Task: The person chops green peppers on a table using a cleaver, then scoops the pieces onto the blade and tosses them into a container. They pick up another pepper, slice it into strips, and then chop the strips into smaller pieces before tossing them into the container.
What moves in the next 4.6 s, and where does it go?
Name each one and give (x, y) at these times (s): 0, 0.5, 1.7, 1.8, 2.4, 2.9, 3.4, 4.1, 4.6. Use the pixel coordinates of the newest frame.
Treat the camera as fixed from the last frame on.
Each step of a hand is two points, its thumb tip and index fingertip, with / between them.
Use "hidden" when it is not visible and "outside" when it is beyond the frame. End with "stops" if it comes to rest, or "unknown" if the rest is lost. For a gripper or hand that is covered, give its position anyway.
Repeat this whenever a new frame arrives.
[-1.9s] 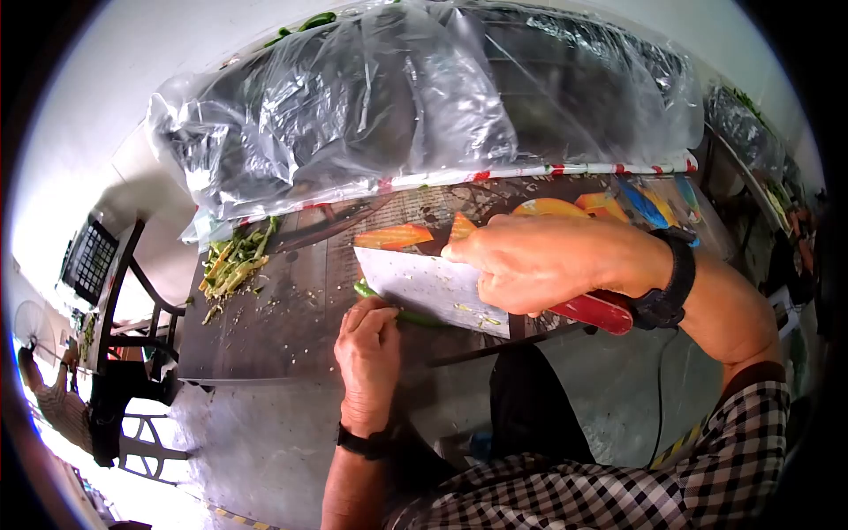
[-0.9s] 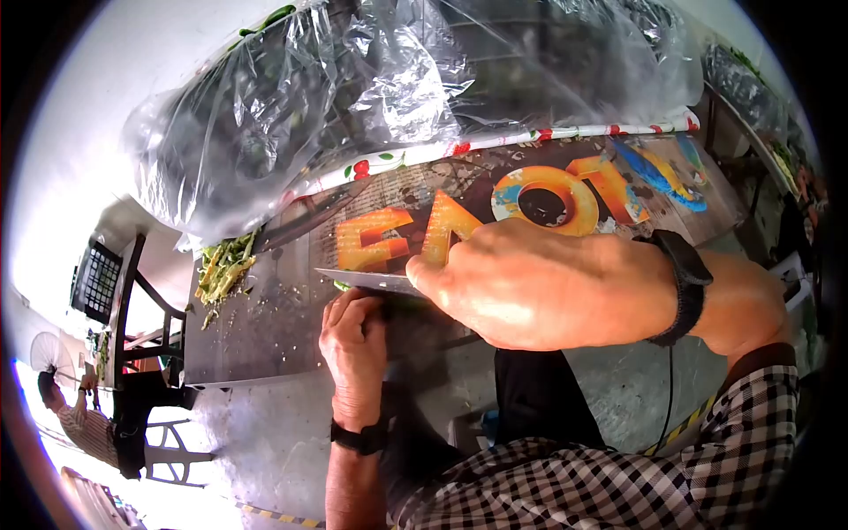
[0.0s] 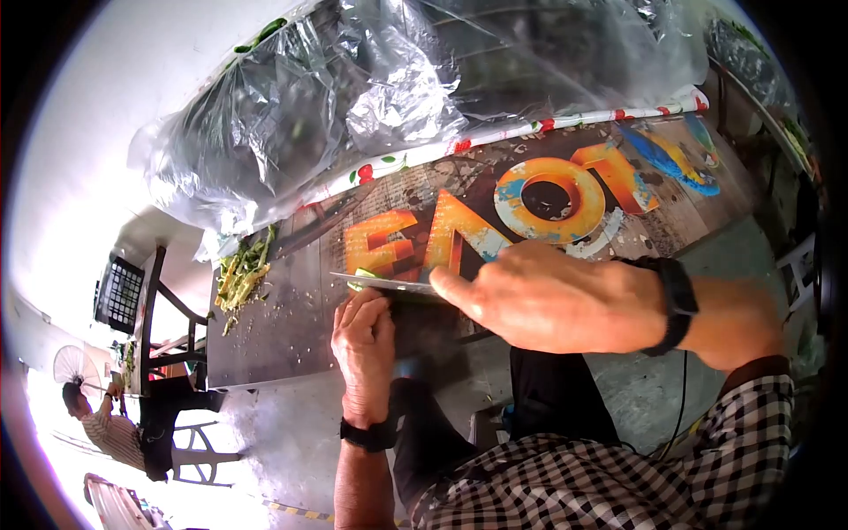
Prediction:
cleaver with red handle: (404, 285) (407, 280) (497, 279) (496, 279) (446, 291) (417, 290) (405, 288) (403, 280) (394, 278)
green pepper half: (399, 297) (399, 294) (396, 299) (401, 304) (388, 310) (383, 307) (387, 310) stops
right hand: (487, 306)/(487, 290) (486, 308)/(484, 290) (579, 303)/(547, 267) (576, 306)/(545, 272) (524, 311)/(486, 281) (493, 307)/(456, 279) (473, 289)/(440, 267) (464, 281)/(437, 269) (452, 275)/(428, 273)

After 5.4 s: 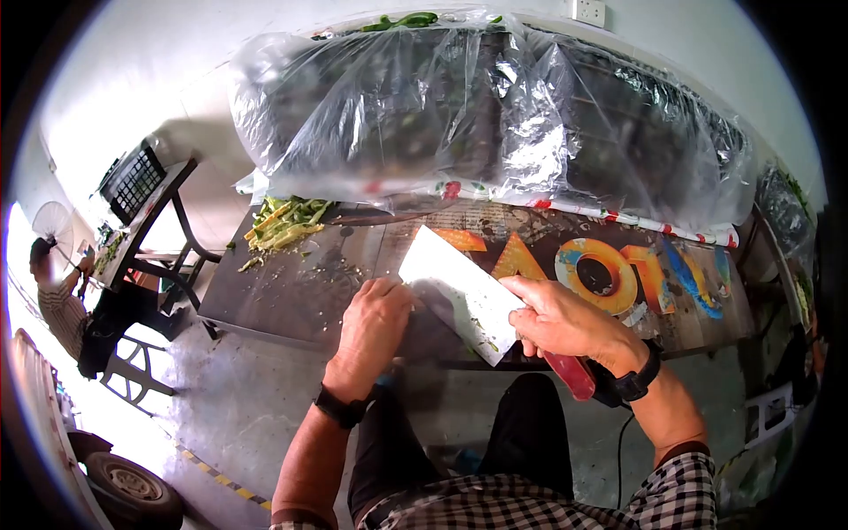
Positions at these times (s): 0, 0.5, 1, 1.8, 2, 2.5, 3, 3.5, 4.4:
cleaver with red handle: (464, 294) (462, 262) (559, 275) (563, 279) (563, 279) (561, 277) (562, 278) (562, 280) (506, 321)
green pepper half: (437, 302) (429, 293) (436, 303) (363, 303) (294, 275) (340, 286) stops
green pepper half: (472, 279) (472, 279) (472, 279) (472, 279) (472, 279) (472, 279) (489, 303) (466, 316) (441, 311)
left hand: (402, 308)/(408, 298) (383, 330)/(399, 302) (417, 332)/(432, 300) (351, 305)/(371, 292) (284, 273)/(296, 265) (359, 278)/(378, 253) (448, 295)/(461, 279) (434, 309)/(432, 294) (423, 303)/(421, 297)
right hand: (518, 316)/(493, 295) (517, 299)/(491, 274) (600, 317)/(586, 288) (602, 324)/(590, 291) (601, 324)/(590, 292) (601, 326)/(590, 291) (601, 328)/(592, 290) (599, 331)/(590, 293) (563, 358)/(540, 323)

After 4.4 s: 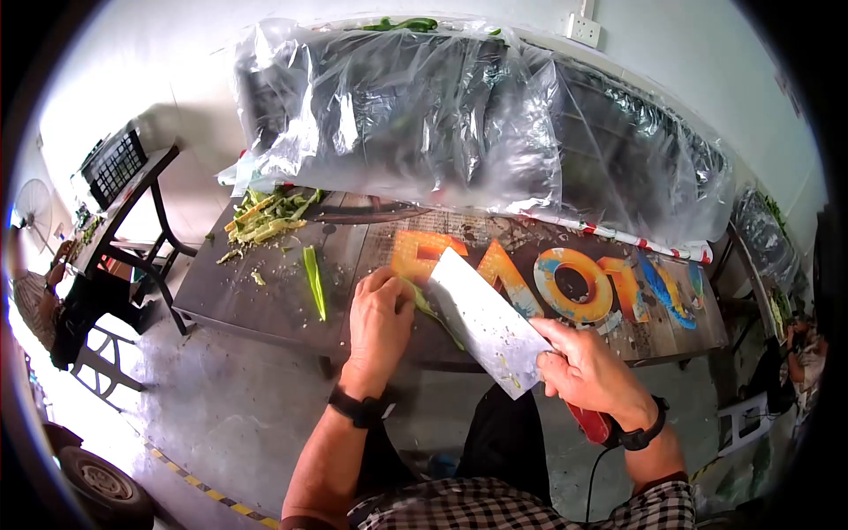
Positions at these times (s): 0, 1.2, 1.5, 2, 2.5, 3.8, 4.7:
cleaver with red handle: (490, 322) (487, 302) (469, 289) (474, 288) (482, 299) (467, 311) (465, 311)
green pepper half: (429, 310) (429, 302) (432, 307) (433, 305) (428, 306) (418, 305) (414, 296)
pale pepper core strip: hidden hidden hidden hidden hidden (411, 300) (373, 269)
left hand: (406, 303)/(404, 297) (396, 287)/(400, 280) (396, 288)/(401, 276) (392, 292)/(395, 275) (391, 292)/(393, 274) (392, 297)/(396, 286) (345, 278)/(349, 271)
right hand: (545, 359)/(523, 326) (541, 329)/(533, 313) (519, 307)/(515, 297) (530, 309)/(531, 304) (536, 318)/(529, 318) (519, 329)/(495, 320) (521, 332)/(494, 320)

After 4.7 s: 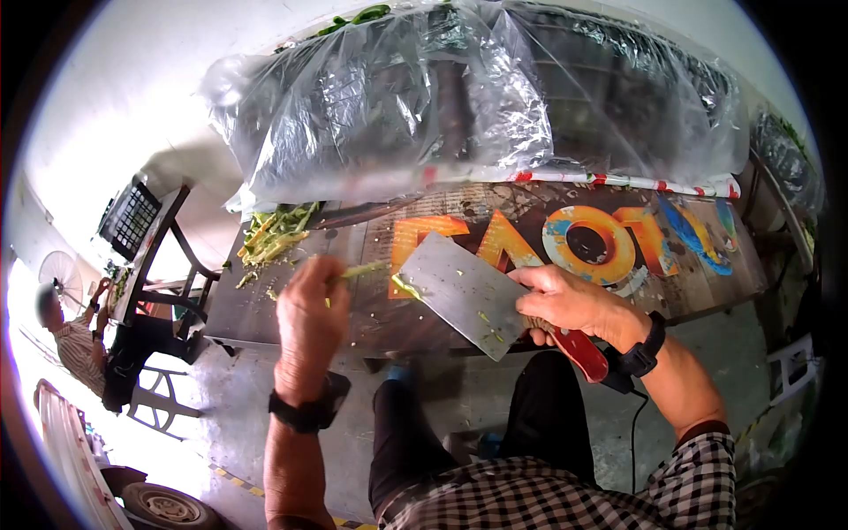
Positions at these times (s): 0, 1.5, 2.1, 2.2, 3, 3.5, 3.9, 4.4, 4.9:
cleaver with red handle: (465, 294) (505, 264) (505, 266) (505, 265) (505, 266) (505, 265) (504, 267) (508, 244) (513, 248)
green pepper half: (408, 288) (380, 276) (312, 291) (324, 290) (403, 281) (421, 298) (423, 296) (431, 300) (407, 299)
left hand: (337, 283)/(338, 276) (349, 289)/(353, 278) (304, 260)/(313, 234) (362, 266)/(374, 239) (390, 286)/(398, 274) (408, 295)/(417, 288) (411, 302)/(416, 291) (418, 303)/(422, 291) (363, 291)/(363, 281)
right hand: (527, 308)/(500, 298) (555, 291)/(534, 275) (554, 291)/(533, 277) (555, 290)/(534, 276) (556, 292)/(532, 277) (556, 291)/(533, 278) (554, 293)/(533, 280) (569, 276)/(546, 247) (572, 271)/(549, 244)

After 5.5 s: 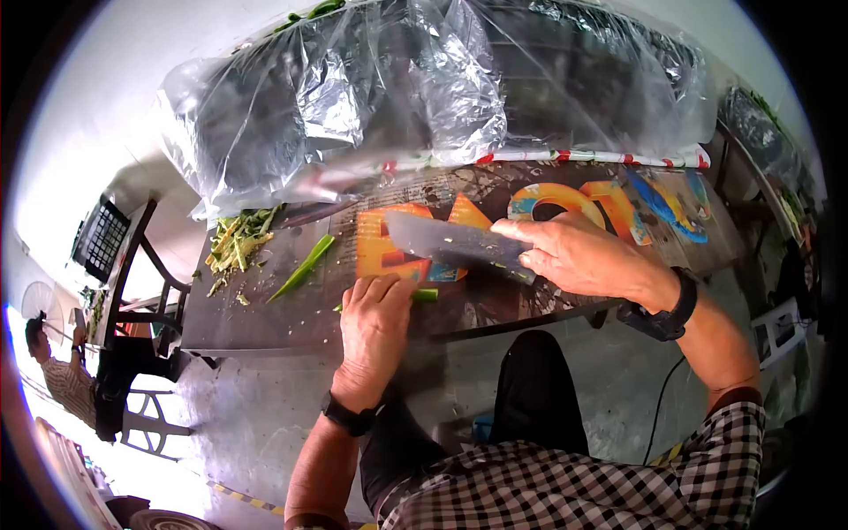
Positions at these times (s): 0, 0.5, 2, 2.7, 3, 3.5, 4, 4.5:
cleaver with red handle: (460, 246) (456, 248) (392, 280) (424, 287) (428, 285) (397, 278) (427, 280) (420, 287)
green pepper half: (412, 295) (414, 295) (353, 308) (351, 310) (350, 309) (351, 308) (381, 299) (353, 307)
left hand: (407, 301)/(411, 288) (407, 301)/(411, 290) (413, 319)/(414, 298) stops
right hand: (528, 261)/(503, 233) (524, 272)/(510, 248) (477, 301)/(447, 275) (516, 308)/(488, 283) (516, 306)/(492, 287) (476, 303)/(451, 275) (510, 305)/(490, 282) (510, 315)/(487, 292)

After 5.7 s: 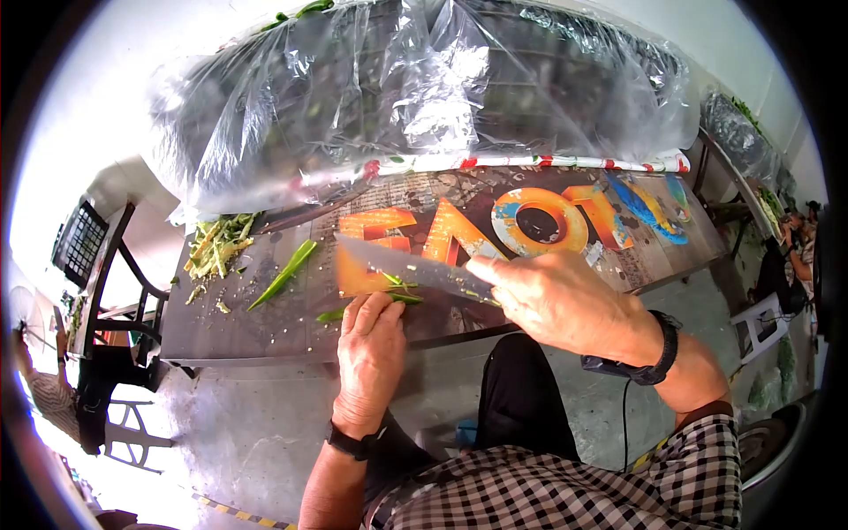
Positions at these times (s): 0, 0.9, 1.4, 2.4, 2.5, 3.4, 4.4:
cleaver with red handle: (421, 270) (408, 279) (401, 285) (407, 282) (405, 284) (410, 271) (390, 283)
green pepper half: (368, 306) (363, 306) (335, 314) (334, 317) (335, 318) (390, 296) (379, 293)
left hand: (393, 322)/(399, 305) (391, 325)/(394, 307) (390, 322)/(394, 306) (390, 325)/(394, 309) (391, 324)/(395, 307) (381, 313)/(385, 301) (381, 315)/(382, 302)
right hand: (502, 296)/(481, 266) (490, 304)/(469, 278) (485, 314)/(458, 282) (488, 312)/(463, 283) (486, 315)/(463, 286) (484, 295)/(476, 284) (471, 308)/(460, 291)

